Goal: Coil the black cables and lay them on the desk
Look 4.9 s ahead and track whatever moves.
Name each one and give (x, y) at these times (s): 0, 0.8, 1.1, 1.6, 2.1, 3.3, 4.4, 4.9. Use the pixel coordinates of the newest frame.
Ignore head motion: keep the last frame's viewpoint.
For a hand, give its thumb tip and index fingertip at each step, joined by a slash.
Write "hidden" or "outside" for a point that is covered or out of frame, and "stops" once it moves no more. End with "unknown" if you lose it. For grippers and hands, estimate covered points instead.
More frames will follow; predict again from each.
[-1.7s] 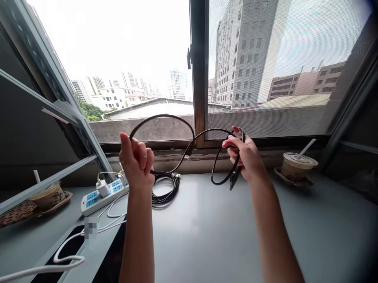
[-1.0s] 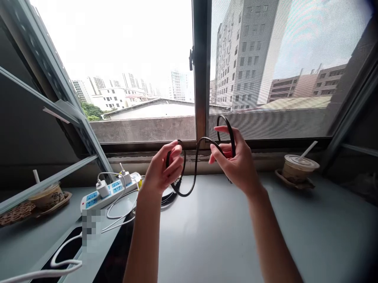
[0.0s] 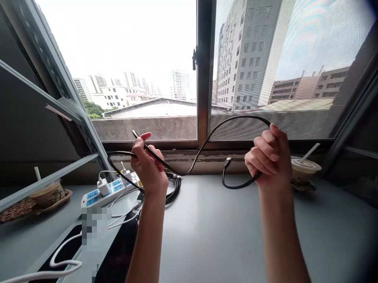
black HDMI cable: (198, 156) (203, 159) (206, 158) (203, 187) (209, 175) (223, 147) (199, 157) (202, 158)
left hand: (141, 137)/(153, 137) (188, 136)/(201, 148) (187, 137)/(192, 175) (201, 153)/(196, 179) (204, 158)/(201, 165) (206, 155)/(211, 170) (180, 140)/(185, 146) (194, 142)/(191, 149)
right hand: (266, 125)/(265, 147) (219, 139)/(212, 142) (215, 146)/(211, 141) (203, 169)/(200, 168) (205, 159)/(204, 147) (228, 155)/(251, 181) (207, 147)/(218, 126) (218, 142)/(214, 127)

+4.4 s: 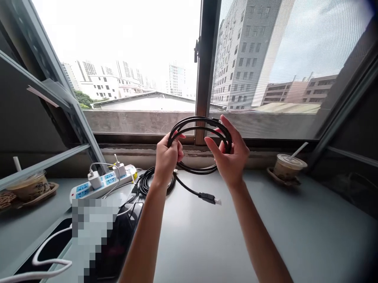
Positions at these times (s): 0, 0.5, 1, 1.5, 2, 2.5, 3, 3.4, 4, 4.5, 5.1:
black HDMI cable: hidden (219, 152) (211, 152) (210, 156) hidden hidden hidden hidden (199, 151) (196, 175) (198, 182)
left hand: (180, 132)/(184, 139) (195, 134)/(190, 141) (188, 130)/(182, 133) (203, 141)/(192, 139) (182, 131)/(176, 143) (181, 127)/(180, 135) (168, 127)/(164, 130) (178, 131)/(171, 134) (191, 152)/(184, 156) (186, 171)/(182, 169) (189, 174)/(185, 170)
right hand: (208, 140)/(220, 119) (218, 135)/(215, 120) (216, 136)/(210, 127) (212, 136)/(208, 133) (198, 147)/(200, 151) (205, 145)/(202, 166) (198, 146)/(195, 137) (198, 144)/(196, 132) (212, 137)/(212, 136) (205, 173)/(206, 168) (208, 176)/(211, 175)

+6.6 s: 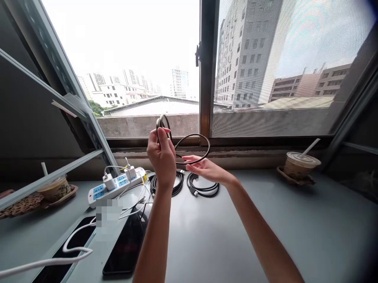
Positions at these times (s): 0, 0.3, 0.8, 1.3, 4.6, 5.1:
black HDMI cable: (180, 145) (187, 153) (191, 149) (200, 151) (248, 195) (232, 181)
left hand: (163, 127)/(171, 135) (151, 133)/(164, 139) (115, 141)/(128, 144) (121, 137)/(127, 147) (161, 143)/(167, 147) (188, 147)/(202, 160)
right hand: (185, 166)/(180, 162) (220, 134)/(205, 144) (275, 127)/(255, 121) (317, 131)/(282, 131) unknown

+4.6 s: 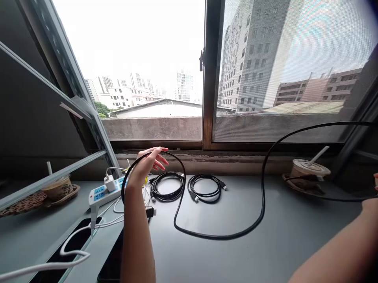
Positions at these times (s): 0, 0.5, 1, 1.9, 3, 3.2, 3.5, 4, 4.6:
black HDMI cable: (251, 204) (234, 190) (228, 173) (229, 192) (217, 158) (226, 161) (239, 159) (213, 139) (214, 155)
left hand: (163, 146)/(168, 151) (190, 152)/(203, 165) (180, 154)/(177, 162) (213, 159)/(213, 193) (193, 143)/(184, 164) (208, 156)/(208, 167) (229, 168)/(231, 200) (193, 137)/(196, 149) (192, 140)/(196, 151)

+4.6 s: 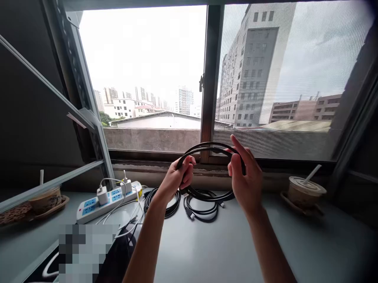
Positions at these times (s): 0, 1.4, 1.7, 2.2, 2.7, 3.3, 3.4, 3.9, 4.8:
black HDMI cable: (211, 171) (202, 179) (201, 183) (202, 182) (204, 179) (214, 178) (212, 178) (205, 178) (201, 177)
left hand: (191, 155)/(194, 165) (188, 153)/(174, 175) (181, 151)/(174, 176) (185, 153)/(174, 170) (196, 156)/(192, 167) (203, 179)/(198, 180) (200, 177)/(196, 177) (199, 162)/(194, 163) (194, 177)/(189, 172)
right hand: (232, 157)/(229, 139) (208, 163)/(216, 174) (203, 171)/(208, 171) (208, 166)/(204, 158) (214, 159)/(213, 153) (223, 159)/(222, 156) (221, 159)/(221, 158) (222, 157)/(218, 158) (218, 170)/(213, 158)

